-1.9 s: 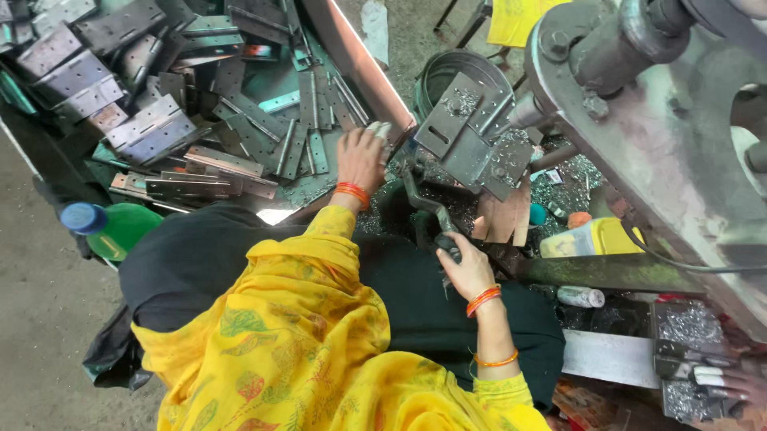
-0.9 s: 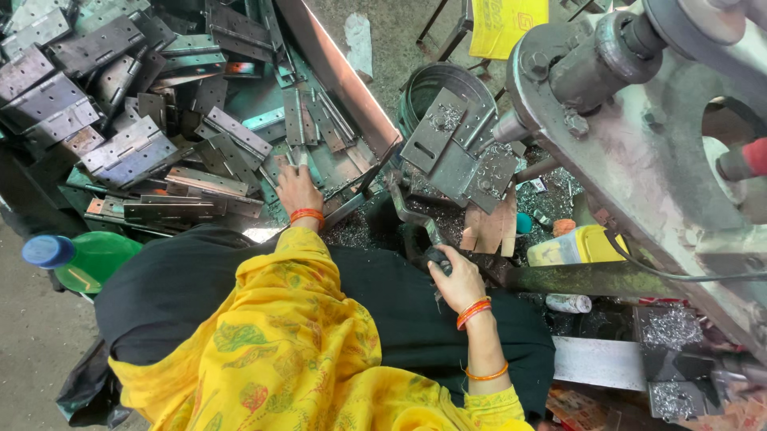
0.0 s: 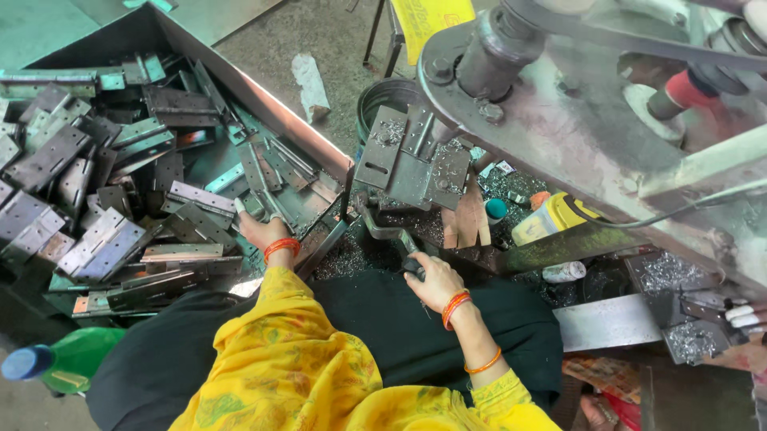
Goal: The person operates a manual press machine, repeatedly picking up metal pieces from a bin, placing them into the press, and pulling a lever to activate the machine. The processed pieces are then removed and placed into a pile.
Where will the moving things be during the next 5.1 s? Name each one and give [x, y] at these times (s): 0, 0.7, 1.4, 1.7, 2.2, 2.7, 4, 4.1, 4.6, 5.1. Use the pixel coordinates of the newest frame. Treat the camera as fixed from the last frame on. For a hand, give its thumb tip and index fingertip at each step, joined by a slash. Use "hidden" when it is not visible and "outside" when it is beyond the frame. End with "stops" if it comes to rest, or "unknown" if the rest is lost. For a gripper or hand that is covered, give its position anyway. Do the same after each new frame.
bent metal lever with black grip: [403, 236] [411, 234] [407, 239] [406, 252] [404, 250] [406, 243] [405, 256] [404, 253] [403, 246] [404, 245]
steel hinge: [254, 208] [409, 183] [415, 168] [418, 161] [416, 157] [420, 158] [427, 137] [427, 131] [409, 182] [405, 196]
left hand: [273, 217]/[237, 203] [399, 186]/[392, 161] [407, 206]/[403, 185] [409, 200]/[407, 176] [403, 189]/[403, 176] [408, 186]/[409, 173] [416, 168]/[415, 154] [415, 165]/[414, 149] [395, 222]/[393, 209] [395, 217]/[398, 200]
right hand: [407, 275]/[411, 257] [407, 271]/[413, 254] [405, 287]/[411, 265] [401, 303]/[404, 280] [405, 292]/[411, 268] [407, 279]/[413, 258] [402, 303]/[405, 281] [403, 300]/[405, 278] [400, 281]/[407, 261] [407, 259]/[417, 243]

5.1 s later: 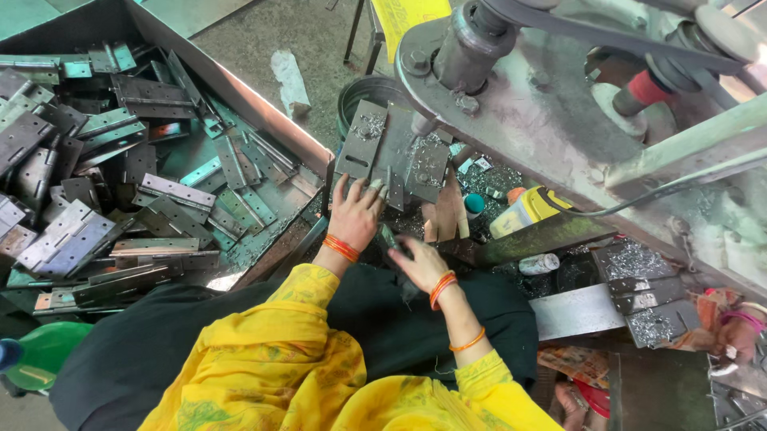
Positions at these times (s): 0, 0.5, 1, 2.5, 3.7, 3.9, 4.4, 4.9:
bent metal lever with black grip: [387, 235] [386, 239] [386, 239] [388, 227] [390, 245] [388, 236] [386, 247] [377, 223]
steel hinge: [388, 186] [423, 179] [387, 169] [399, 149] [406, 134] [404, 135] [405, 127] [396, 128]
left hand: [378, 206]/[381, 189] [385, 179]/[385, 157] [383, 206]/[379, 178] [392, 177]/[386, 174] [397, 166]/[395, 154] [396, 175]/[393, 158] [398, 160]/[394, 142] [331, 175]/[321, 150]
right hand: [391, 249]/[400, 233] [439, 200]/[444, 192] [388, 221]/[389, 198] [390, 260]/[396, 243] [385, 286]/[387, 266] [389, 278]/[393, 253] [384, 289]/[386, 267] [391, 259]/[393, 240]

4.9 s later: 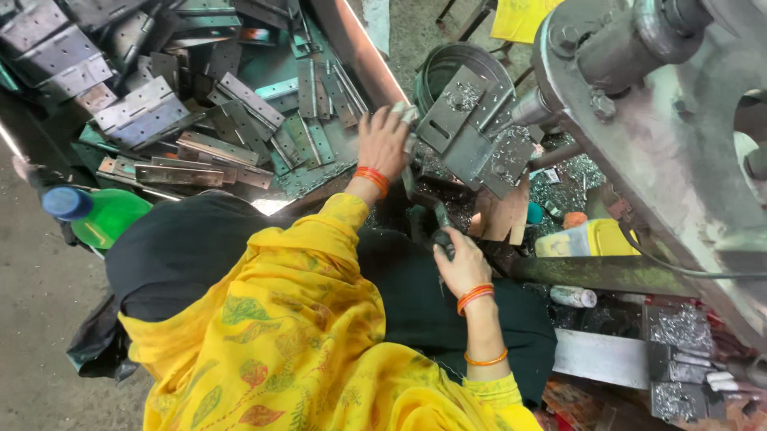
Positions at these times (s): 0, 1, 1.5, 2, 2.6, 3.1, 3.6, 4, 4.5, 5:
bent metal lever with black grip: [437, 208] [442, 205] [444, 211] [435, 215] [430, 203] [432, 208] [440, 215] [451, 217] [454, 219] [437, 235]
steel hinge: [314, 89] [314, 89] [318, 90] [301, 117] [378, 107] [410, 123] [427, 151] [471, 166] [490, 157] [494, 158]
left hand: [407, 141]/[409, 112] [328, 122]/[309, 108] [311, 113]/[287, 95] [278, 127]/[261, 114] [344, 114]/[325, 89] [367, 130]/[360, 99] [386, 152]/[382, 126] [434, 167]/[437, 151] [462, 189]/[472, 156] [475, 188]/[486, 157]
right hand: [437, 249]/[445, 231] [439, 245]/[448, 229] [436, 249]/[445, 235] [422, 248]/[431, 237] [425, 237]/[428, 226] [428, 240]/[430, 233] [431, 251]/[439, 236] [437, 257]/[447, 241] [434, 264]/[447, 245] [417, 284]/[428, 262]

